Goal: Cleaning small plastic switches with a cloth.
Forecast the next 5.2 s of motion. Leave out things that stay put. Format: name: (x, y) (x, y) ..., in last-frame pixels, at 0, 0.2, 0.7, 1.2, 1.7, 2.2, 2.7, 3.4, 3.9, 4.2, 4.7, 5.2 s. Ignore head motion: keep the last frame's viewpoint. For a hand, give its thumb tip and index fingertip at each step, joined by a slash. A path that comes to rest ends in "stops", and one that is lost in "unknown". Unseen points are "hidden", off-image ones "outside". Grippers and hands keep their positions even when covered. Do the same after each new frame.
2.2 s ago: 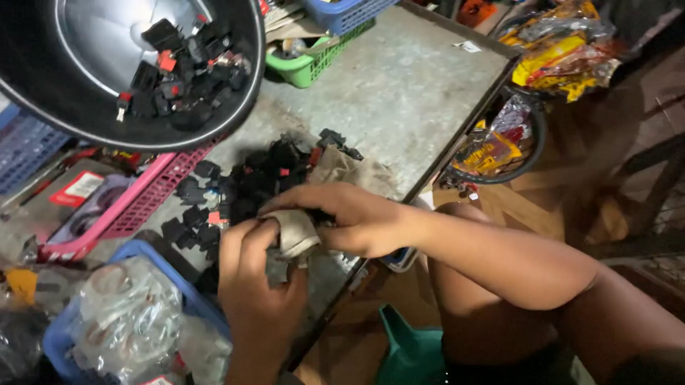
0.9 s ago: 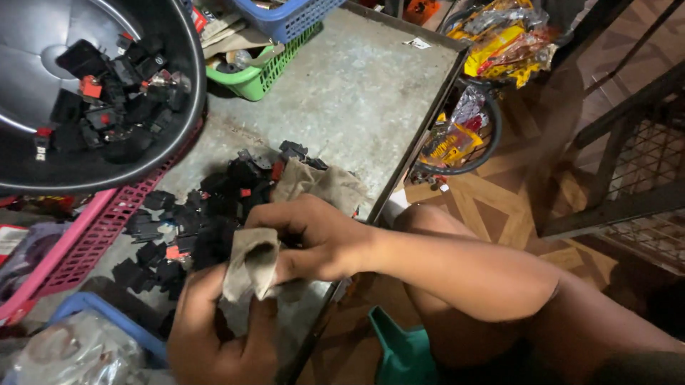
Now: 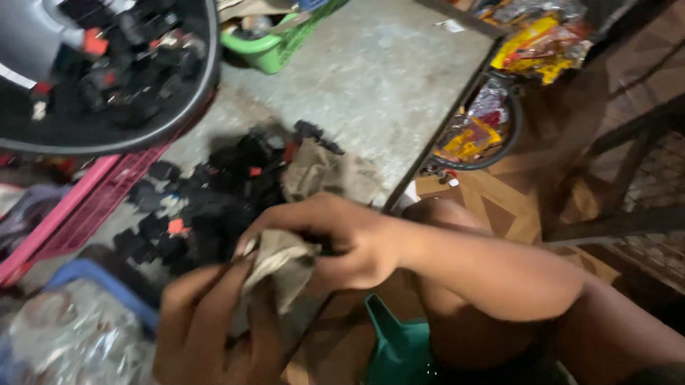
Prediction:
beige cleaning cloth: (285, 260) (299, 247) (293, 250) (295, 255) (308, 260) (301, 254) (287, 233) (289, 240) (287, 219) (291, 261) (289, 262) (304, 190)
left hand: (257, 276)/(246, 261) (269, 279)/(261, 260) (267, 279)/(255, 259) (263, 288)/(260, 262) (280, 296)/(268, 267) (270, 286)/(261, 263) (239, 275)/(219, 267) (267, 276)/(235, 267) (193, 276)/(174, 268) (252, 274)/(243, 258) (243, 279)/(231, 260) (207, 268)/(207, 262)
right hand: (302, 281)/(258, 254) (309, 283)/(262, 249) (294, 272)/(275, 232) (300, 279)/(273, 252) (305, 283)/(284, 248) (316, 269)/(282, 245) (284, 229)/(266, 217) (280, 245)/(271, 243) (320, 187)/(284, 191) (280, 262)/(272, 240) (293, 264)/(280, 240) (339, 190)/(339, 145)

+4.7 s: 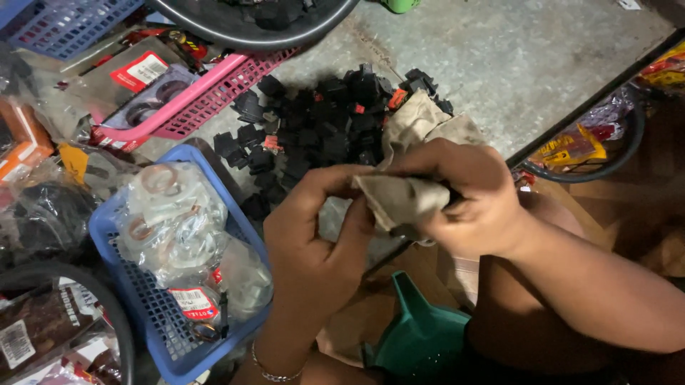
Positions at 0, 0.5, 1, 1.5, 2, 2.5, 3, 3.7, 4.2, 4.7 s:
beige cleaning cloth: (407, 197) (454, 129) (418, 188) (469, 105) (467, 103) (495, 77) (499, 84) (401, 167) (403, 153) (403, 169)
black switch with red button: hidden hidden hidden hidden hidden hidden (392, 185) (388, 195) (384, 206) hidden
left hand: (365, 196)/(362, 173) (338, 173)/(333, 170) (380, 191)/(373, 185) (409, 324)/(402, 305) (403, 202)/(406, 181) (400, 227)/(409, 205) (393, 205)/(395, 175) (385, 204)/(385, 181) (379, 203)/(384, 183) (396, 219)/(388, 198)
right hand: (412, 199)/(402, 174) (505, 136)/(510, 92) (410, 181)/(393, 161) (574, 13)/outside (556, 14)/outside (609, 35)/(546, 37) (545, 95)/(509, 86) (401, 201)/(393, 190) (411, 195)/(404, 185) (413, 210)/(401, 190)

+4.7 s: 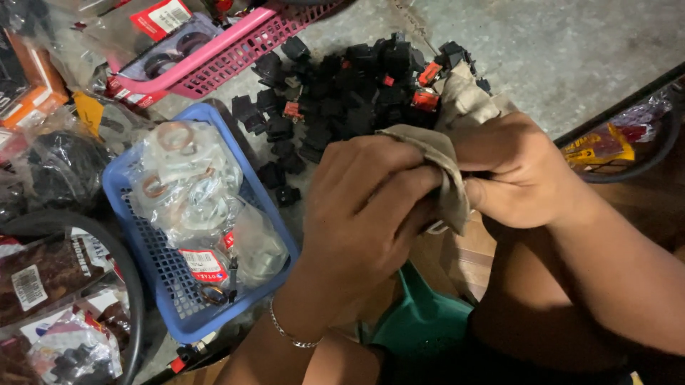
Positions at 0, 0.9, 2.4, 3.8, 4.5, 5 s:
beige cleaning cloth: (443, 150) (453, 152) (453, 117) (448, 117) (469, 123) (474, 124)
black switch with red button: hidden hidden (421, 150) (429, 158) (436, 170) (449, 182)
left hand: (436, 199)/(433, 175) (453, 209)/(452, 182) (417, 162)/(400, 137) (428, 187)/(414, 161) (439, 185)/(421, 165) (451, 198)/(437, 175)
right hand: (451, 192)/(437, 172) (467, 197)/(439, 171) (476, 141)/(483, 108) (469, 149)/(473, 128) (481, 174)/(489, 162) (466, 189)/(491, 193)

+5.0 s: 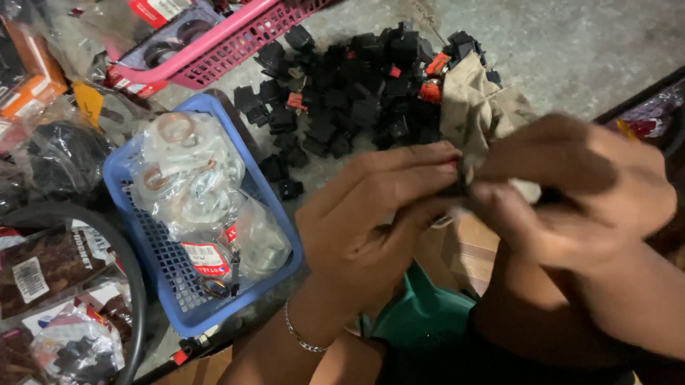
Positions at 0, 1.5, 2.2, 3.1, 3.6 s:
beige cleaning cloth: (479, 120) (480, 125) (470, 138) (473, 126) (470, 133)
black switch with red button: (454, 178) hidden (437, 172) (444, 180) (433, 178)
left hand: (455, 194)/(442, 171) (431, 185)/(454, 163) (440, 185)/(443, 153) (441, 197)/(445, 156) (450, 191)/(433, 162)
right hand: (470, 185)/(496, 190) (501, 167)/(508, 155) (512, 127)/(509, 120) (487, 157)/(498, 150) (489, 155)/(491, 149)

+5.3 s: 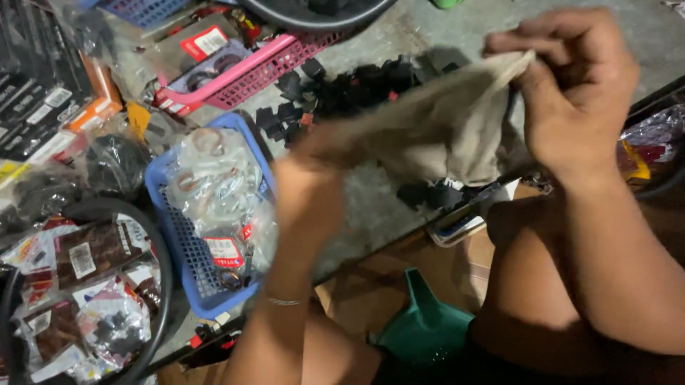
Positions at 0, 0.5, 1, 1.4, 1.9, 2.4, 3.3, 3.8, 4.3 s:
beige cleaning cloth: (444, 123) (404, 86) (476, 27) (420, 210) (407, 143) (407, 141) (402, 179) (387, 201) (398, 176)
left hand: (337, 159)/(349, 142) (264, 81)/(286, 60) (284, 222)/(269, 172) (380, 348)/(376, 336) (345, 151)/(319, 112) (373, 237)/(372, 203) (344, 251)/(339, 240) (316, 223)/(312, 213) (368, 194)/(358, 161)

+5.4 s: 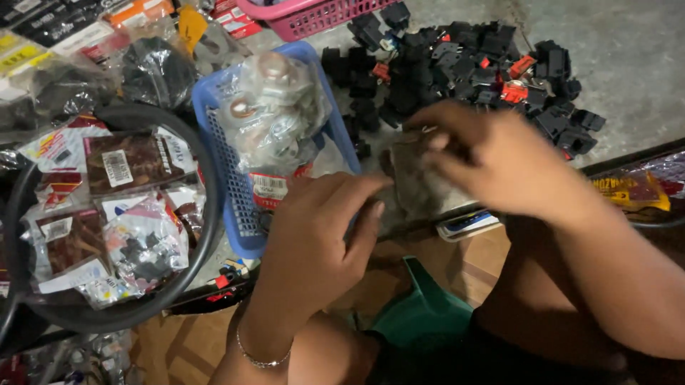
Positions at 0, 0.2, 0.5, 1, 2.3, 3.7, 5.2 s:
beige cleaning cloth: (423, 180) (434, 176) (421, 178) (462, 173) (515, 230) (684, 92) (586, 137)
small black plastic switch: hidden hidden hidden hidden hidden (488, 167) (508, 150)
left hand: (378, 205)/(383, 183) (381, 206)/(386, 183) (408, 200)/(415, 173) (453, 168)/(455, 141) (474, 265)/(466, 257) (487, 186)/(483, 140) (510, 179)/(499, 143)
right hand: (431, 164)/(420, 123) (461, 150)/(460, 122) (446, 185)/(454, 153) (490, 164)/(501, 113) (567, 194)/(566, 192) outside/(671, 94) (643, 127)/(561, 108)

